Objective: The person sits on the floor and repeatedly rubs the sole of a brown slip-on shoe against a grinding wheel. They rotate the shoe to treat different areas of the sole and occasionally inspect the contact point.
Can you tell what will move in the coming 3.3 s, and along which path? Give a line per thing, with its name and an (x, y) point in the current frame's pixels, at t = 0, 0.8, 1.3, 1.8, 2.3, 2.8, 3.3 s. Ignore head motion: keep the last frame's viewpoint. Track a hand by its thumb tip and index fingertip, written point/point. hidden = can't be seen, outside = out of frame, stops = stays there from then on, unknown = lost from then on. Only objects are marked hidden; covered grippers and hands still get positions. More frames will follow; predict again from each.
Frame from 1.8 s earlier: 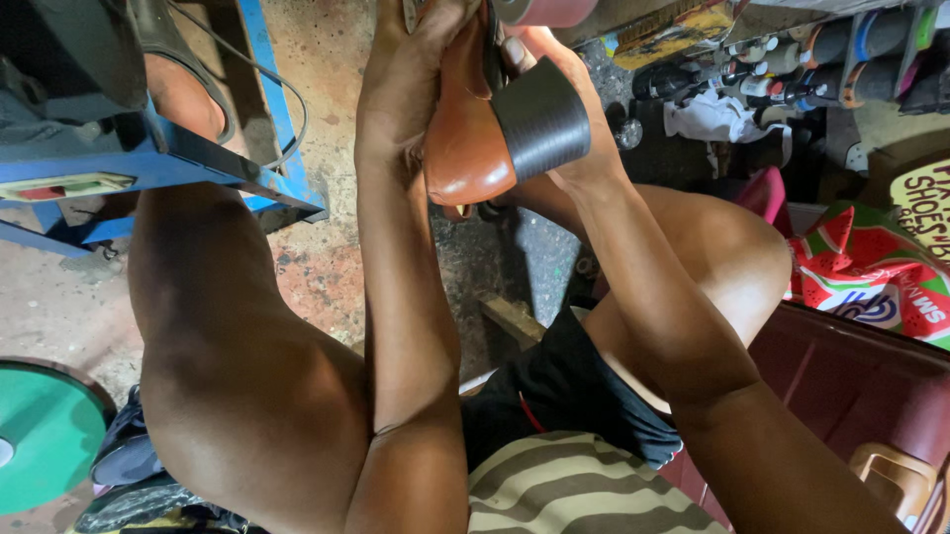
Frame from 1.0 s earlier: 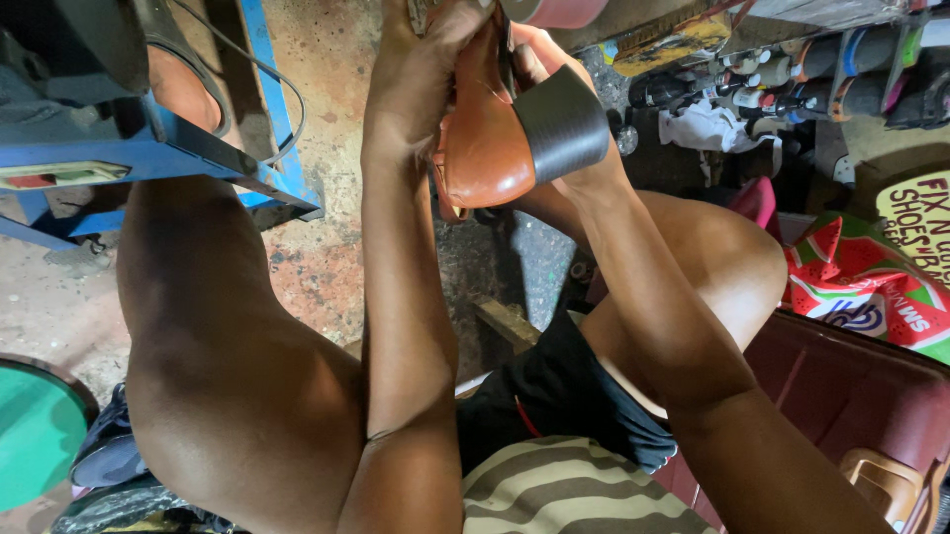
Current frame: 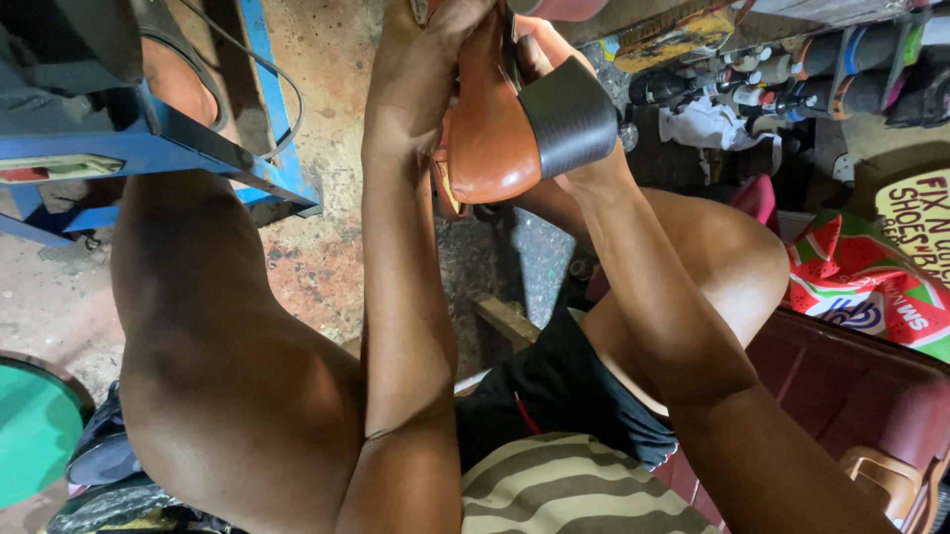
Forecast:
brown slip-on shoe with black heel: (496, 98) (480, 86) (484, 81) (487, 89) (493, 98) (496, 102) (497, 104)
left hand: outside outside outside outside outside outside (505, 20)/outside
right hand: (534, 45)/(489, 33) (504, 77)/(493, 13) (514, 82)/(504, 3) (516, 98)/(498, 28) (540, 57)/(495, 30) (526, 70)/(500, 26) (535, 77)/(502, 44)

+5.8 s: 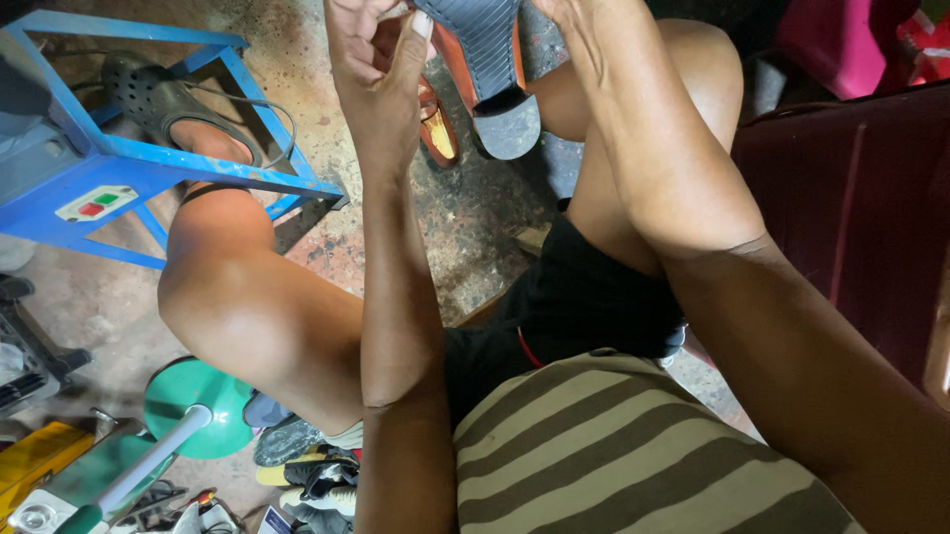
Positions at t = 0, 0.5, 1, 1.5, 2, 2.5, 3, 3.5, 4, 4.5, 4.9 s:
brown slip-on shoe with black heel: (482, 44) (484, 57) (492, 81) (486, 92) (437, 81) (414, 62) (383, 36) (338, 15) (329, 10) stops
left hand: (423, 22)/outside (435, 27)/outside (447, 19)/outside (471, 35)/outside (404, 37)/outside (379, 26)/(304, 4) outside outside outside outside outside

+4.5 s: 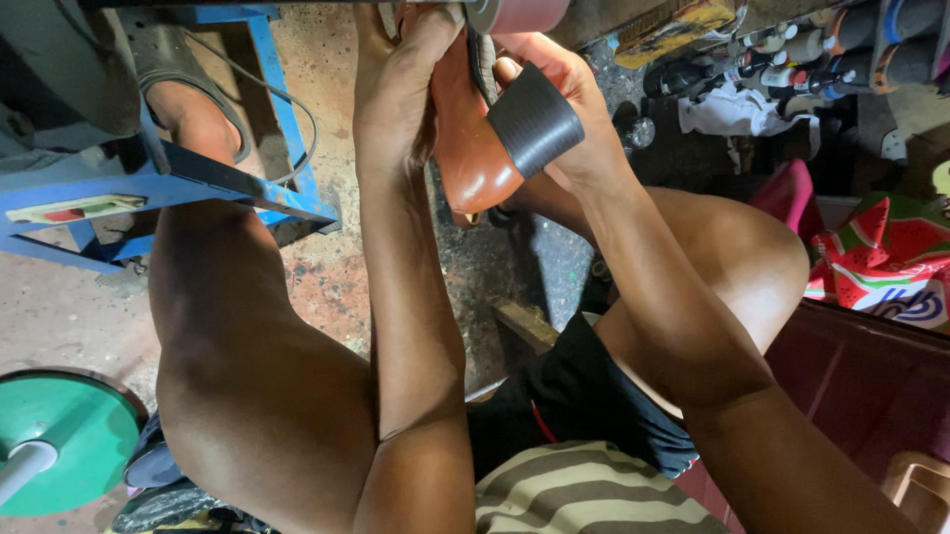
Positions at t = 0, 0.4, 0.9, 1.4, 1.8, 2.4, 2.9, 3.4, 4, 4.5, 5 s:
brown slip-on shoe with black heel: (469, 95) (468, 98) (469, 97) (467, 99) (468, 98) (468, 103) (469, 102) (464, 102) (470, 108) (476, 107) (481, 114)
left hand: (452, 11)/outside (449, 12)/outside (451, 12)/outside (451, 20)/outside (446, 12)/outside (448, 16)/outside (452, 22)/outside (436, 10)/outside (448, 20)/outside (459, 24)/outside (470, 33)/outside
right hand: (493, 80)/(477, 29) (484, 107)/(475, 37) (486, 108)/(471, 42) (497, 87)/(472, 37) (492, 88)/(472, 46) (498, 96)/(478, 46) (498, 91)/(480, 40) (492, 95)/(474, 42) (503, 93)/(484, 48) (505, 90)/(488, 32) (505, 110)/(489, 42)

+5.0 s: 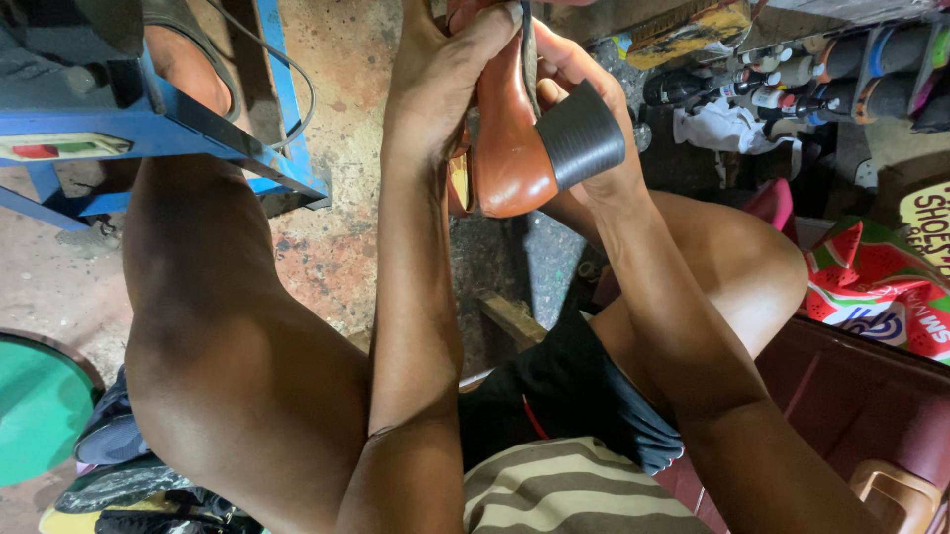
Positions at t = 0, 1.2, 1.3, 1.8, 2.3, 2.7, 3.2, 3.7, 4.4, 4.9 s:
brown slip-on shoe with black heel: (508, 96) (563, 110) (563, 112) (562, 120) (531, 124) (521, 137) (491, 119) (487, 89) (491, 88) (486, 134)
left hand: (509, 9)/outside (515, 80)/(513, 75) (528, 75)/(512, 83) (516, 76)/(520, 91) (471, 64)/(459, 32) (514, 85)/(501, 29) (487, 45)/(486, 31) outside outside (463, 40)/(496, 50)
right hand: (535, 94)/(523, 22) (578, 118)/(599, 84) (573, 120)/(601, 87) (584, 108)/(588, 89) (583, 110)/(567, 84) (561, 98)/(536, 70) (507, 88)/(489, 52) (513, 37)/(491, 29) (523, 28)/(500, 27) (514, 121)/(483, 97)

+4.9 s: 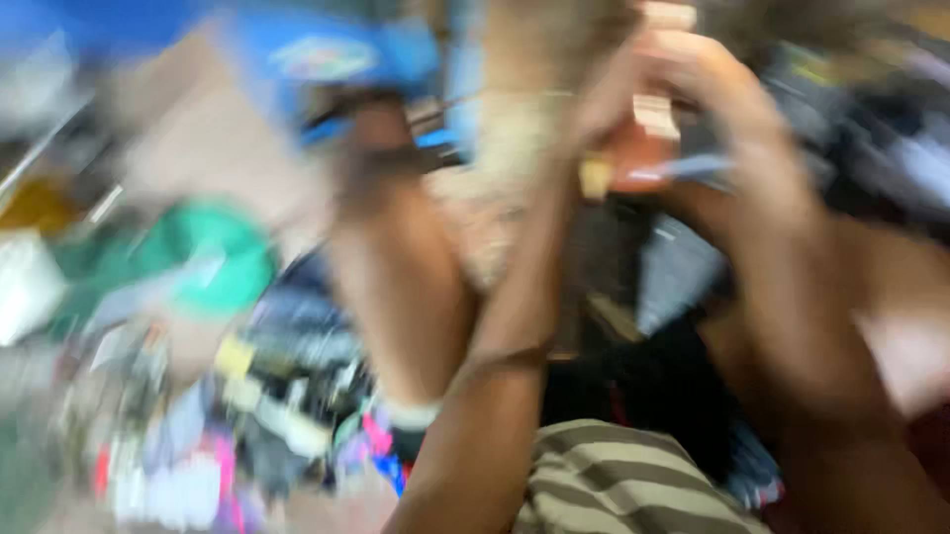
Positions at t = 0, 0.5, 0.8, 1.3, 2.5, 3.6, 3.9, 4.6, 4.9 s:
brown slip-on shoe with black heel: (649, 104) (662, 100) (667, 145) (700, 203) (735, 152) (767, 160) (757, 153) (750, 165) (751, 164)
left hand: (650, 19)/(681, 36) (590, 33)/(577, 17) (412, 76)/(435, 60) (361, 34)/(373, 36) (695, 135)/(698, 113) (724, 142)/(716, 130) (719, 137)/(707, 123) (720, 168)/(720, 167) (703, 152)/(711, 142)
right hand: (683, 71)/(658, 51) (642, 96)/(632, 95) (683, 143)/(664, 134) (709, 229)/(725, 170) (710, 186)/(797, 107) (781, 181)/(799, 104) (754, 180)/(808, 102) (746, 185)/(793, 116) (744, 186)/(789, 126)

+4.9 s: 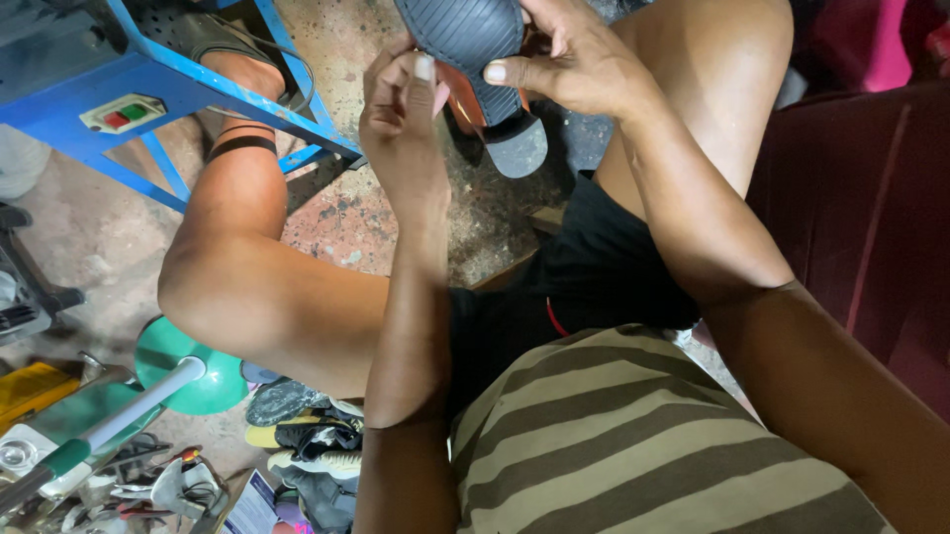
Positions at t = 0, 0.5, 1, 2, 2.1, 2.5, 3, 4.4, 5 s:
brown slip-on shoe with black heel: (475, 52) (466, 57) (473, 82) (456, 97) (453, 99) (457, 95) (418, 140) (426, 141) (410, 135)
left hand: (423, 71)/(426, 57) (411, 67)/(418, 66) (453, 62)/(446, 41) (439, 82)/(355, 19) (437, 82)/(351, 22) (439, 82)/(340, 24) (370, 119)/(384, 57) (414, 112)/(362, 66) (390, 112)/(329, 78)
right hand: (489, 74)/outside (473, 78)/(466, 13) (468, 74)/(456, 1) (462, 90)/(445, 21) (458, 90)/(442, 20) (462, 92)/(444, 29) (454, 48)/(452, 66) (414, 89)/(417, 82) (300, 159)/(201, 121)

